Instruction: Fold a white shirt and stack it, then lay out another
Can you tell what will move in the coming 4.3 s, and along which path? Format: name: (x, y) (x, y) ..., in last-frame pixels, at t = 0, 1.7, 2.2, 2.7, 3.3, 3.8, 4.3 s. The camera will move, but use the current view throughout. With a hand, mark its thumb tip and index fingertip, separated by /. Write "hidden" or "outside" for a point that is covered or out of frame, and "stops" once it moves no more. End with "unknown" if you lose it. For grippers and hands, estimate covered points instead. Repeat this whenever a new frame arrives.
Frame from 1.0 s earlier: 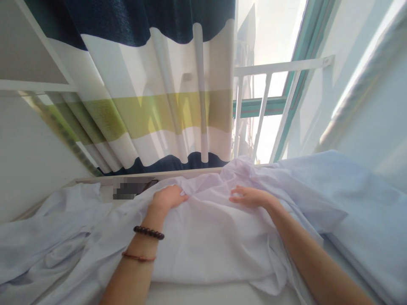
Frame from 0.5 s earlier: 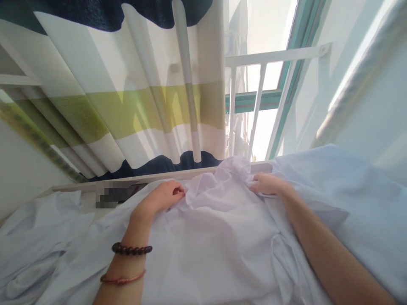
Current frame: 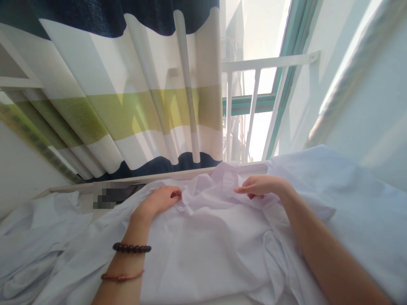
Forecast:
white long-sleeved shirt: (213, 229) (220, 204) (215, 208) (211, 182) (204, 188) (207, 186) (202, 181)
left hand: (181, 200)/(183, 200) (196, 198)/(196, 202) (183, 198)/(183, 186) unknown
right hand: (235, 190)/(250, 197) (226, 179)/(230, 184) (236, 195)/(236, 190) (232, 150)/(237, 137) (230, 208)/(231, 209) (250, 181)/(240, 175) (225, 221)/(214, 201)

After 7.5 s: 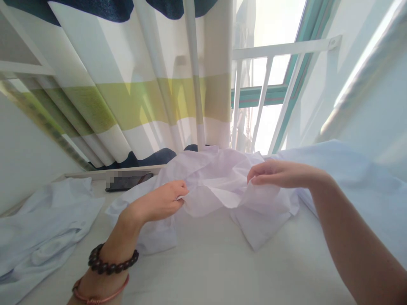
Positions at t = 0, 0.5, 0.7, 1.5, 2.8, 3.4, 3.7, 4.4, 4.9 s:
white long-sleeved shirt: (213, 186) (212, 192) (211, 192) (211, 193) stops
left hand: (181, 201)/(189, 207) (190, 223)/(193, 224) (194, 238)/(197, 233) unknown
right hand: (253, 181)/(252, 187) (233, 197)/(238, 202) (232, 206)/(233, 205) (251, 188)/(253, 184) (235, 193)/(247, 197) (237, 188)/(251, 195) (244, 172)/(237, 169) (232, 205)/(228, 201) (230, 189)/(228, 182)

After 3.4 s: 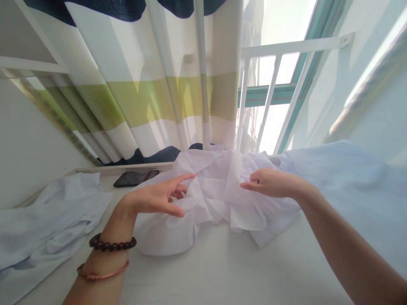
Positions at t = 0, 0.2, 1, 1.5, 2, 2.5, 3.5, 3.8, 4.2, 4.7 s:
left hand: (185, 215)/(194, 177) (189, 219)/(200, 168) (194, 230)/(195, 214) (197, 196)/(194, 196) (194, 221)/(200, 206) (197, 222)/(199, 210) (202, 218)/(201, 213) stops
right hand: (244, 186)/(258, 193) (252, 170)/(244, 167) (238, 203)/(234, 199) (237, 187)/(234, 179) (235, 217)/(232, 205) (238, 220)/(234, 206) (238, 222)/(237, 208) stops

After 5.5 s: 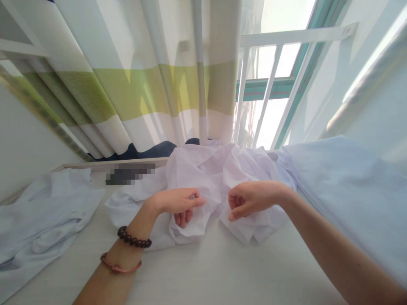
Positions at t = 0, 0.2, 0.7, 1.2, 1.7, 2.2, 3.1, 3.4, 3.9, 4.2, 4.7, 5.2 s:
left hand: (208, 203)/(198, 207) (205, 210)/(193, 213) (211, 219)/(209, 216) (225, 217)/(210, 214) (215, 204)/(206, 207) (214, 212)/(208, 215) (217, 209)/(206, 212) (212, 192)/(207, 198) (216, 202)/(213, 202) (216, 193)/(209, 195) (216, 195)/(211, 195) (217, 198)/(212, 196)
right hand: (231, 219)/(238, 212) (237, 208)/(242, 209) (249, 202)/(239, 197) (247, 200)/(237, 198) (238, 197)/(232, 198) (242, 191)/(235, 175) (248, 184)/(245, 183) (241, 203)/(235, 200) (232, 181)/(246, 193) (242, 186)/(248, 189) (228, 192)/(249, 201) (231, 200)/(240, 202)

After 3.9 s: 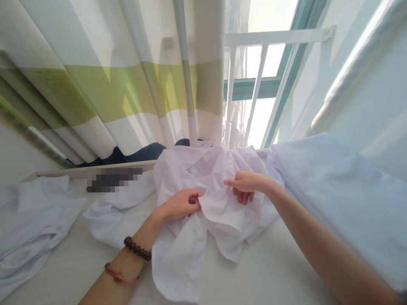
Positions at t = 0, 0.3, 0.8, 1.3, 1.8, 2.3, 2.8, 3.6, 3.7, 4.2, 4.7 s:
white long-sleeved shirt: (205, 197) (205, 196) (206, 197) (206, 199) (208, 200) (208, 199) (209, 201) (212, 211) (210, 212) (199, 217) (216, 213)
left hand: (206, 207)/(203, 206) (205, 197)/(199, 200) (204, 199)/(201, 199) (206, 203)/(201, 201) (207, 201)/(201, 203) (207, 201)/(201, 205) (210, 205)/(204, 208) (203, 242)/(200, 243) (183, 199)/(183, 200) (129, 206)/(131, 206) (104, 191)/(113, 179)
right hand: (222, 183)/(236, 195) (230, 189)/(236, 192) (216, 196)/(238, 204) (221, 203)/(229, 205) (214, 211)/(217, 213) (212, 207)/(211, 207) (214, 211)/(220, 209) (232, 234)/(237, 231) (224, 225)/(240, 228) (199, 211)/(206, 213) (226, 205)/(231, 200)

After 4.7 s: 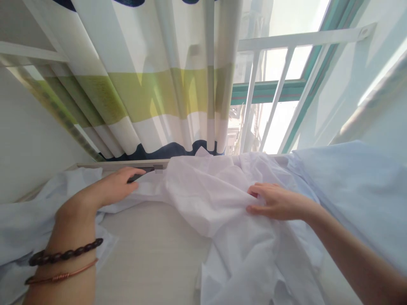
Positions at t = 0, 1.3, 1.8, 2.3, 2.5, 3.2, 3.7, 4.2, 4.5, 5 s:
white long-sleeved shirt: (235, 213) (237, 219) (236, 220) (235, 220) (234, 218) (232, 219) (232, 221) (232, 222) (228, 220) (228, 222)
left hand: (134, 182)/(140, 173) (175, 180)/(166, 180) unknown
right hand: (247, 207)/(251, 203) (236, 215)/(239, 215) (240, 232)/(246, 231) (238, 228)/(244, 229) (230, 209)/(235, 213) (238, 198)/(236, 203) (250, 196)/(258, 202) (257, 201)/(263, 199) (252, 229)/(249, 224) (237, 193)/(249, 208)

